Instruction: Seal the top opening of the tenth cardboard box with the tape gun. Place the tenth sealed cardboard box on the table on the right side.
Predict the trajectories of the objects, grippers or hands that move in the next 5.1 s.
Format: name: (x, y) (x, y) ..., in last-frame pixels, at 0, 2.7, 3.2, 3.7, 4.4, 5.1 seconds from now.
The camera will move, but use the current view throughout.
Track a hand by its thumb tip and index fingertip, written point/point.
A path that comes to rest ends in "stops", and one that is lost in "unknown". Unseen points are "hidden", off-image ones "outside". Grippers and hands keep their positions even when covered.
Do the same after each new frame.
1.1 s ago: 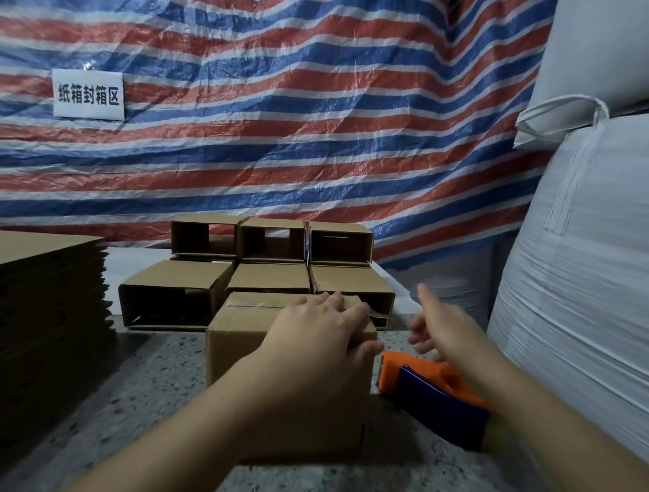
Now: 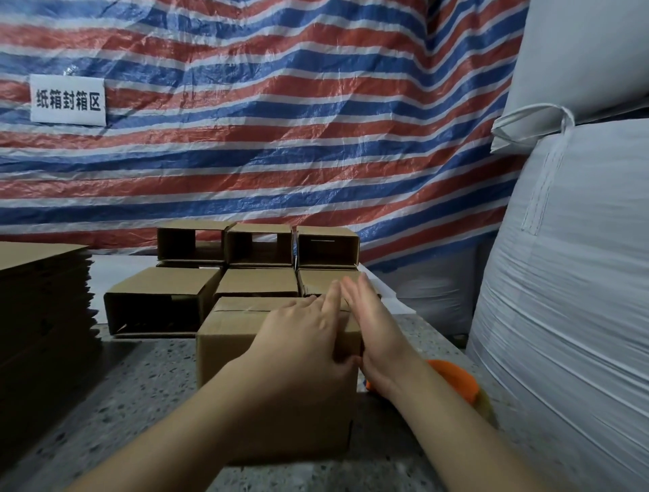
brown cardboard box: (277, 377) (157, 227) (159, 246) (161, 252) (41, 241) (41, 241)
brown cardboard box: (28, 254) (28, 254) (28, 254) (28, 254) (28, 254) outside
left hand: (366, 346)/(346, 265) (122, 182)/(149, 214) (134, 232)/(139, 235) (135, 233)/(131, 236) (103, 226)/(126, 236) outside
right hand: (361, 275)/(324, 270) (259, 215)/(242, 228) (218, 233)/(207, 242) (217, 232)/(207, 246) (233, 251)/(219, 264) (116, 257)/(117, 281)

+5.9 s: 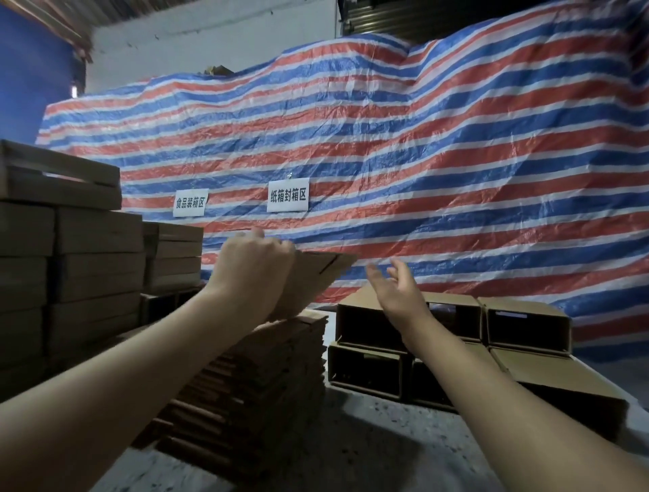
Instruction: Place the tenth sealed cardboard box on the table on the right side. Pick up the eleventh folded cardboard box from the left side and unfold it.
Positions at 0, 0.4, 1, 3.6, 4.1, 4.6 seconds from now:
brown cardboard box: (299, 281) (361, 283) (493, 399) (511, 463) stops
left hand: (279, 251)/(286, 246) (351, 206)/(355, 206) (439, 296)/(422, 312) (439, 366)/(472, 396) unknown
right hand: (365, 260)/(388, 254) (475, 208)/(461, 231) (612, 304)/(603, 333) unknown

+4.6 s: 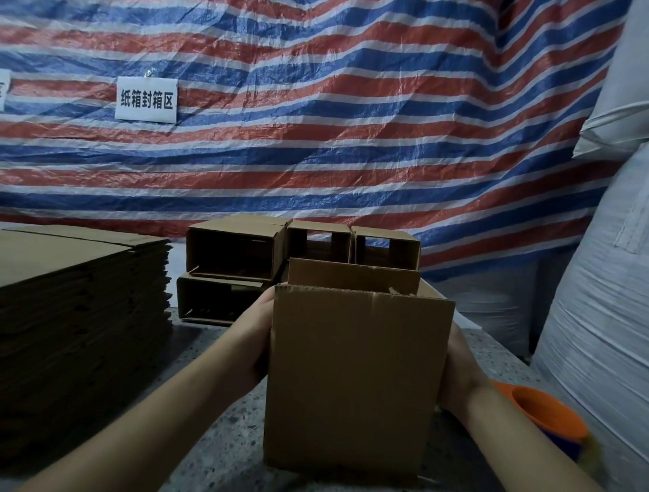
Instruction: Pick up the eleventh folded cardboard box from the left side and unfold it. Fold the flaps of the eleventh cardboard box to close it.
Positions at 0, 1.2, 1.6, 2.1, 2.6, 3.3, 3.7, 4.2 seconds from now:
brown cardboard box: (356, 368) (351, 374) (352, 375) (352, 383) (354, 387) (352, 392) (351, 390) (358, 387)
orange and blue tape gun: (542, 421) (542, 421) (542, 421) (542, 421) (542, 421) (517, 430) (508, 418) (475, 232)
left hand: (304, 302)/(309, 311) (307, 309)/(297, 282) (310, 310)/(291, 252) (305, 309)/(299, 306) (414, 316)/(394, 272) (416, 351)/(402, 288) (414, 350)/(405, 301) (412, 352)/(398, 305)
right hand: (406, 305)/(400, 323) (419, 283)/(377, 311) (404, 312)/(389, 275) (408, 312)/(393, 317) (405, 313)/(394, 320) (459, 378)/(502, 396) (472, 401)/(499, 415) (486, 174)/(457, 214)

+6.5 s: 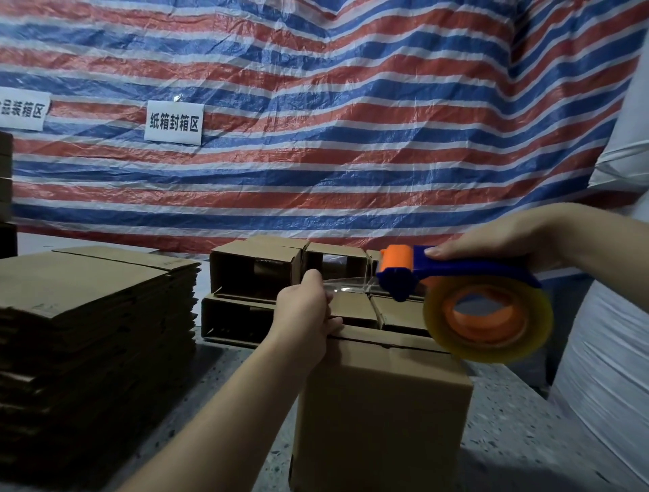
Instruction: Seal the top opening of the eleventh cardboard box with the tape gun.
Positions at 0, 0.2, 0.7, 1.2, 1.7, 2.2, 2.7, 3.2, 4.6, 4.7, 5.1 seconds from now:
brown cardboard box: (381, 409) (381, 411) (381, 414) (381, 414) (381, 414) (381, 419) (382, 417) (381, 417) (385, 423) stops
orange and blue tape gun: (469, 298) (457, 304) (439, 310) (429, 311) (428, 317) (422, 320) (416, 320) (421, 319) (527, 340) (534, 335) (582, 357)
left hand: (318, 282)/(331, 292) (311, 283)/(321, 291) (304, 303)/(300, 323) (300, 323)/(292, 337) (311, 340)/(306, 364) (313, 341)/(302, 384) (288, 303)/(294, 306) (326, 330)/(315, 308) (417, 385)/(385, 334) (418, 387)/(384, 339) (419, 391)/(394, 326)
right hand: (425, 262)/(431, 279) (412, 271)/(430, 286) (385, 286)/(414, 295) (371, 295)/(405, 296) (368, 298)/(402, 298) (370, 300)/(401, 301) (369, 299)/(401, 301) (370, 301)/(403, 300) (451, 323)/(474, 315) (459, 319)/(485, 314) (489, 333)/(516, 334)

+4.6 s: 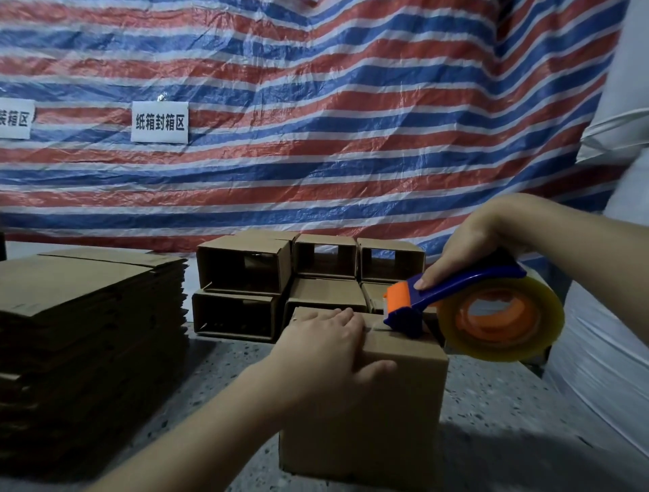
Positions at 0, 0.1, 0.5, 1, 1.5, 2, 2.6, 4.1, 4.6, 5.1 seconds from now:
brown cardboard box: (365, 400) (365, 400) (366, 399) (358, 398) (360, 397) (360, 395) (359, 397) (356, 398) (363, 397) (366, 347)
orange and blue tape gun: (480, 306) (487, 301) (538, 318) (561, 327) (605, 337) (541, 412) (583, 453) stops
left hand: (394, 361)/(366, 316) (394, 363)/(366, 321) (395, 367)/(374, 307) (452, 381)/(419, 319) (456, 377)/(432, 329) (455, 375)/(435, 324) (455, 374)/(439, 320) (456, 374)/(429, 292) (370, 317)/(342, 264) (282, 289)/(306, 287)
right hand: (424, 299)/(454, 292) (433, 295)/(465, 291) (462, 307)/(494, 309) (465, 309)/(491, 314) (486, 330)/(529, 324) (471, 396)/(520, 402) (475, 321)/(472, 364) (418, 337)/(394, 351) (462, 340)/(439, 318) (450, 310)/(411, 311)

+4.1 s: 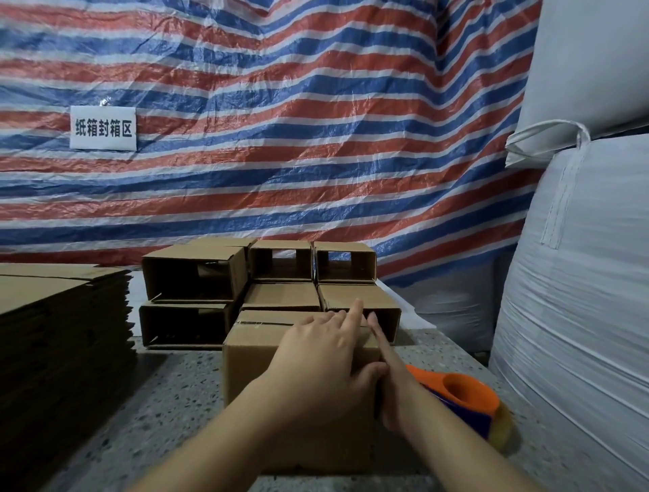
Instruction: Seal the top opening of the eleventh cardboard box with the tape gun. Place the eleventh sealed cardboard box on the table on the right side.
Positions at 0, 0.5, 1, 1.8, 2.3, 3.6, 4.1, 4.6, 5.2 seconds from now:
brown cardboard box: (300, 392) (305, 390) (307, 342) (297, 289) (287, 250) (283, 271) (274, 262) stops
left hand: (386, 359)/(364, 288) (297, 312)/(276, 265) (223, 293)/(250, 290) (225, 259)/(238, 273) (240, 216)/(244, 233) (248, 249)/(240, 252) (257, 202)/(256, 207) (164, 185)/(155, 212) (28, 321)/outside
right hand: (360, 330)/(339, 346) (389, 328)/(376, 311) (379, 302)/(351, 307) (356, 254)/(327, 267) (327, 210)/(325, 230) (316, 246)/(310, 263) (343, 202)/(331, 220) (297, 162)/(276, 188) (149, 196)/(157, 201)

